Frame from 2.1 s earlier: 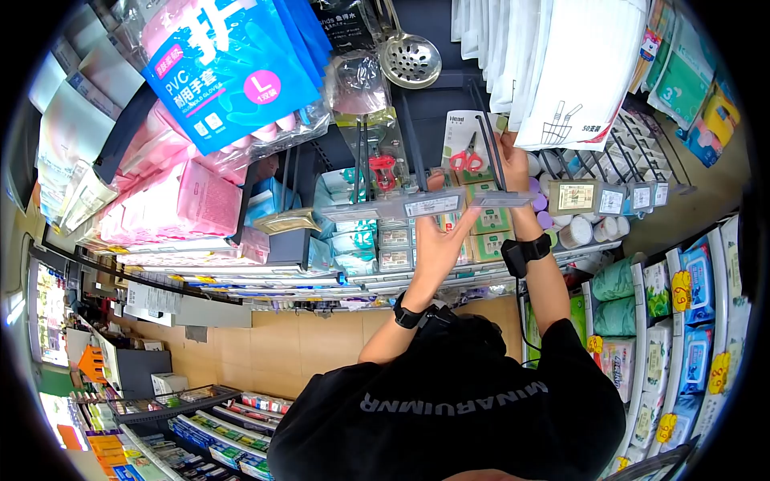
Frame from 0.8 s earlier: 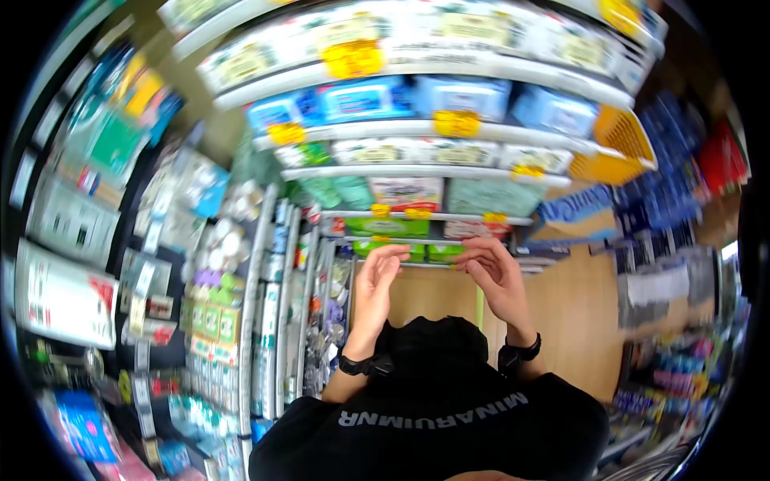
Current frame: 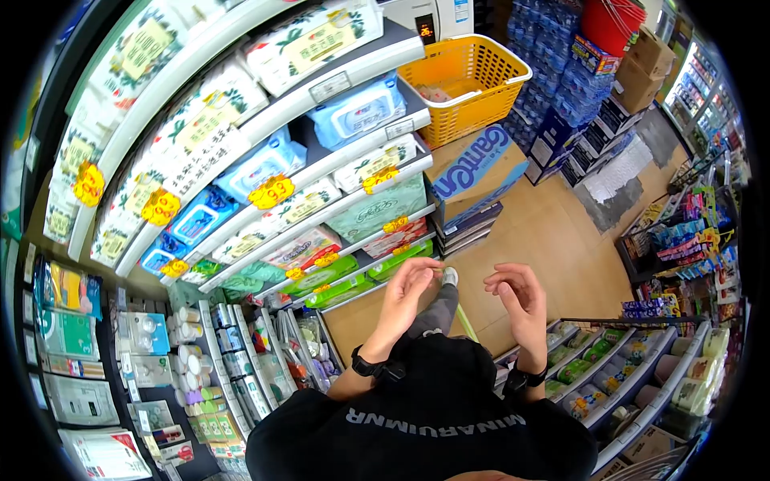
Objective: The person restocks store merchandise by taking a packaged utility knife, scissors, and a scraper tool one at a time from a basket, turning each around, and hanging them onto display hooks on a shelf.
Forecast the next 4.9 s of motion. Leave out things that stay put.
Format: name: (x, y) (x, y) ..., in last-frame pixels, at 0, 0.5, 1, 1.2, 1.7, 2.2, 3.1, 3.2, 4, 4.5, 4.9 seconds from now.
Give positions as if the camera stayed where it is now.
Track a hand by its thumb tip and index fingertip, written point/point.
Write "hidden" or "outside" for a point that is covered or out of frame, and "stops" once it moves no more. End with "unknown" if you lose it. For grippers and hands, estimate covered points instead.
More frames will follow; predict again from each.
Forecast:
packaged red scraper tool: (436, 94) (436, 94) (436, 94) (436, 94) (450, 94) (451, 99) (464, 46) (470, 45) (501, 67) (516, 113) (518, 137)
left hand: (428, 272)/(437, 265) (466, 156)/(470, 151) (464, 107)/(462, 103) (466, 100)/(461, 96) (465, 85)/(457, 82) (463, 89)/(454, 86) (469, 68)/(448, 64) (471, 65)/(449, 61) (498, 88)/(486, 82) (510, 143)/(492, 128) (532, 165)/(511, 147)
right hand: (499, 286)/(498, 268) (523, 161)/(519, 154) (498, 94)/(494, 93) (479, 76)/(477, 76) (434, 91)/(443, 94) (430, 98)/(430, 100) (490, 52)/(486, 50) (497, 53)/(493, 51) (534, 82)/(523, 74) (550, 130)/(539, 120) (555, 169)/(542, 145)

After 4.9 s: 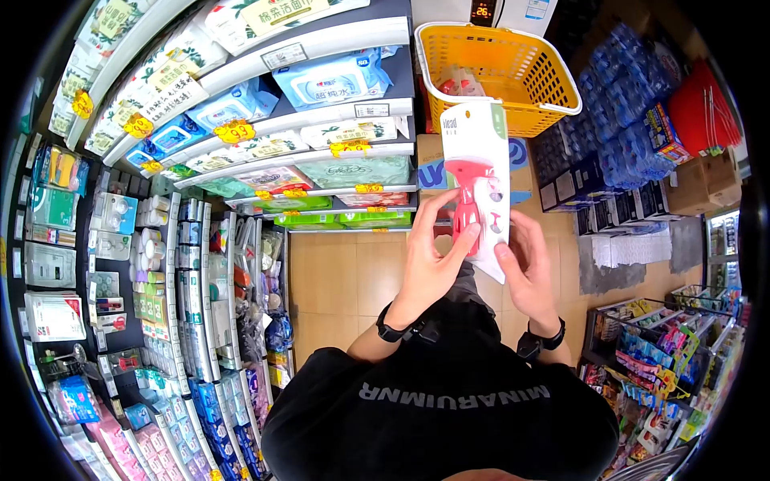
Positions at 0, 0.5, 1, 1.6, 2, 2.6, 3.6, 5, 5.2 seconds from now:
packaged red scraper tool: (476, 186) (466, 198) (503, 192) (504, 196) (505, 200) (483, 215) (370, 251) (171, 405) (167, 407)
left hand: (472, 228)/(461, 194) (452, 236)/(457, 209) (444, 213)/(460, 208) (458, 224)/(459, 211) (460, 225)/(461, 213) (460, 235)/(460, 213) (339, 277)/(341, 259) (178, 423)/(177, 422) (169, 423)/(169, 425)
right hand: (498, 248)/(504, 211) (513, 228)/(514, 205) unknown

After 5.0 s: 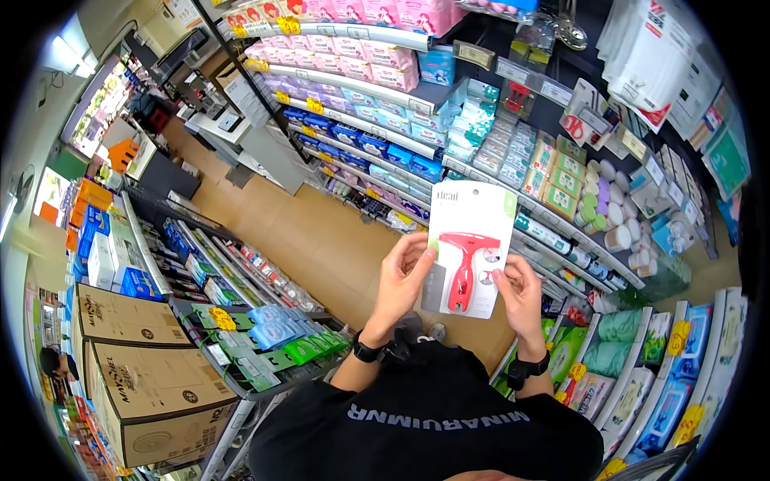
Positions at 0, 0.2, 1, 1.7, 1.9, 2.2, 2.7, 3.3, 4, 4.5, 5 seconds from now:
packaged red scraper tool: (468, 249) (464, 218) (456, 86) (460, 70) (461, 69) (461, 69) (461, 60) (466, 60) (472, 54) (478, 53) (485, 58)
left hand: (435, 251)/(434, 237) (437, 215)/(431, 197) (467, 72)/(459, 74) (472, 69)/(463, 62) (471, 69)/(463, 62) (471, 72)/(465, 62) (470, 66)/(470, 53) (473, 70)/(467, 53) (473, 66)/(459, 63) (473, 67)/(455, 66) (474, 70)/(454, 54)
right hand: (496, 273)/(495, 263) (493, 245)/(492, 236) (484, 131)/(486, 128) (488, 119)/(490, 117) (489, 118)/(491, 116) (491, 120)/(492, 118) (493, 114)/(494, 112) (495, 109)/(497, 106) (498, 107)/(499, 109) (498, 82)/(501, 80) (506, 79)/(510, 79)

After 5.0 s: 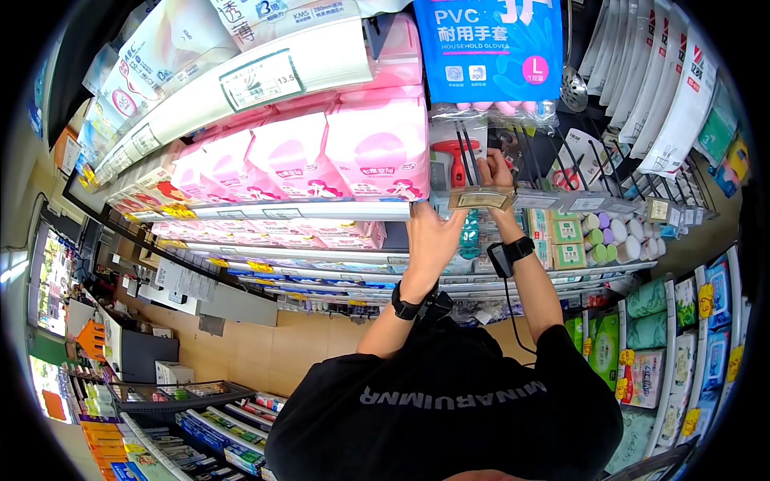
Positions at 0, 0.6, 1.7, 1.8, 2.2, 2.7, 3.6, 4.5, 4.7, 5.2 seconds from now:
left hand: (469, 202)/(426, 180) (469, 202)/(430, 171) (467, 204)/(430, 174) (464, 206)/(429, 178) (448, 212)/(417, 189) (452, 218)/(420, 196) (464, 227)/(443, 211) (631, 390)/(635, 383) (636, 438)/(638, 435) outside
right hand: (479, 159)/(481, 155) (499, 166)/(528, 149) (485, 154)/(510, 139) (477, 154)/(491, 142) (485, 151)/(486, 147) (494, 152)/(494, 149) (505, 187)/(509, 177) (633, 435)/(645, 425) outside/(633, 476) outside

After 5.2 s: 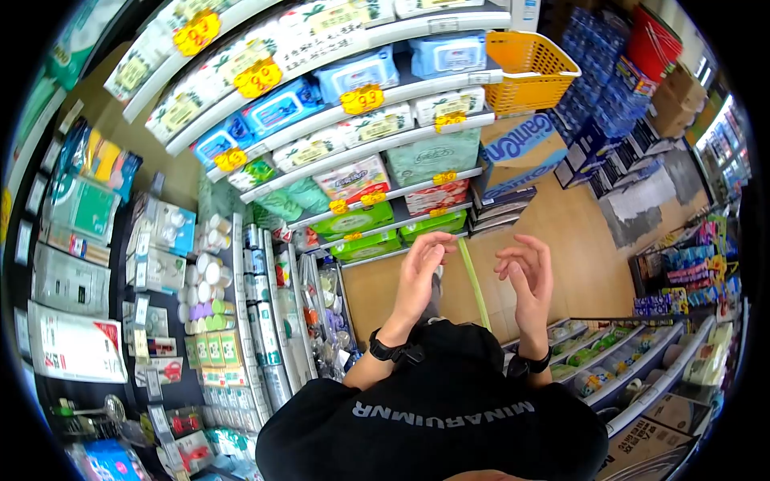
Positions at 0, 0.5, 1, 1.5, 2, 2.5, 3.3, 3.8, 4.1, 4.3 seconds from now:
packaged red scraper tool: hidden hidden (505, 78) (505, 78) (505, 78) (506, 79) (500, 81) (506, 54) (532, 41) (553, 47)
left hand: (440, 248)/(449, 240) (507, 190)/(512, 183) (537, 117)/(538, 110) (556, 93)/(554, 86) (556, 63)/(550, 60) (558, 68)/(549, 64) (551, 66)/(543, 63) (545, 66)/(537, 60) (544, 58)/(534, 52) (546, 50)/(539, 47)
right hand: (511, 264)/(518, 238) (566, 213)/(569, 195) (598, 131)/(599, 120) (597, 111)/(596, 104) (547, 57)/(543, 56) (504, 69)/(503, 74) (499, 77)/(495, 80) (523, 47)/(521, 50) (557, 37)/(554, 38) (577, 49)/(574, 48)

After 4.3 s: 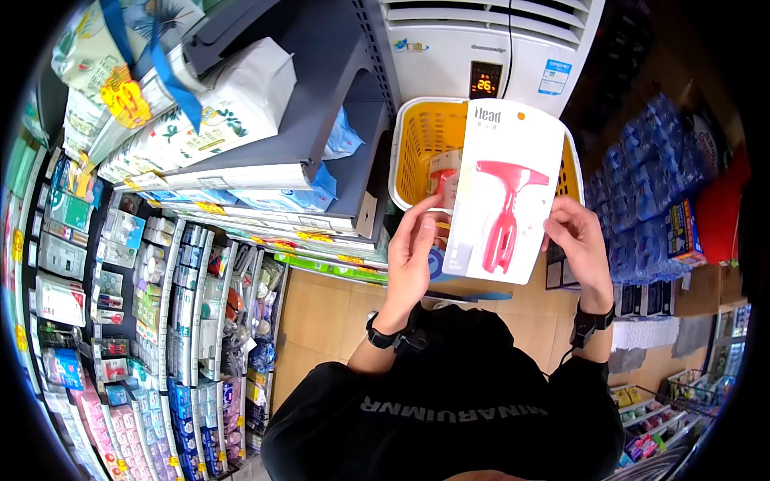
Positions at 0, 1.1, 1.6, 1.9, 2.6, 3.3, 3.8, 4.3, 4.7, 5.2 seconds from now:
packaged red scraper tool: (504, 191) (496, 220) (493, 220) (503, 216) (506, 215) (505, 216) (502, 218) (470, 239) (439, 258) (311, 324)
left hand: (433, 220)/(438, 200) (466, 235)/(477, 226) (495, 253)/(488, 228) (487, 245)/(473, 217) (470, 238)/(472, 222) (469, 235)/(472, 222) (465, 231)/(471, 223) (453, 255)/(472, 245) (426, 301)/(412, 261) (269, 356)/(272, 341)
right hand: (545, 222)/(539, 216) (505, 256)/(521, 217) (511, 254)/(520, 222) (542, 248)/(543, 227) (542, 249)/(545, 230) (542, 249)/(545, 231) (535, 251)/(546, 223) (487, 282)/(492, 251) (445, 307)/(451, 278) (331, 354)/(325, 340)

